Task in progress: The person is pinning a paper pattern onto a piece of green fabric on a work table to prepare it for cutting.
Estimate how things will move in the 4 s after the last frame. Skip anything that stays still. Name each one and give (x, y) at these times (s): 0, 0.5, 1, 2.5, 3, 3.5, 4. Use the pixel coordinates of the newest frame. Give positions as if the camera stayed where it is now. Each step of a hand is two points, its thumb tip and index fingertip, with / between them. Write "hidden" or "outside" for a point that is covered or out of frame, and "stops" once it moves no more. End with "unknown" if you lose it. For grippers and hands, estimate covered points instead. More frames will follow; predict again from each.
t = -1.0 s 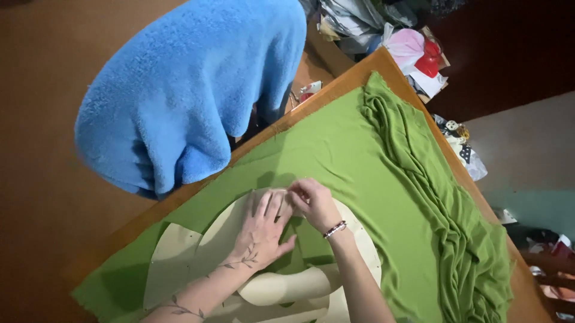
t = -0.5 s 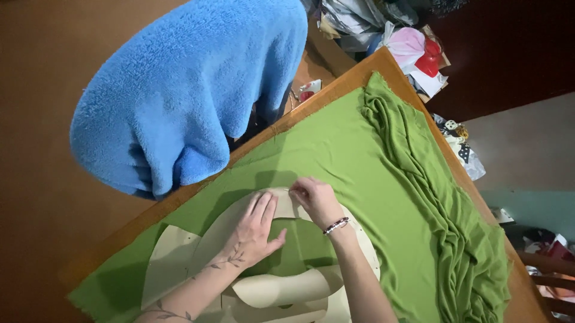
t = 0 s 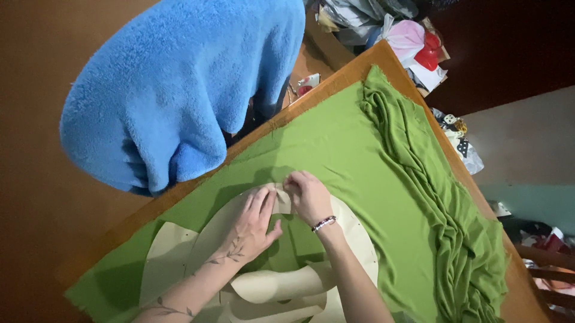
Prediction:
small sewing pin: hidden (318, 173) (315, 172) (250, 192) (245, 195) (250, 190) hidden
left hand: (281, 219)/(274, 191) (275, 221)/(274, 196) (269, 230)/(265, 206) (262, 242)/(247, 210) (252, 240)/(239, 212) (254, 245)/(246, 216) (271, 243)/(271, 212)
right hand: (285, 187)/(288, 187) (326, 182)/(329, 172) (317, 172)/(321, 173) (255, 193)/(255, 192) (261, 191)/(252, 197) (257, 191)/(252, 186) (332, 317)/(335, 306)

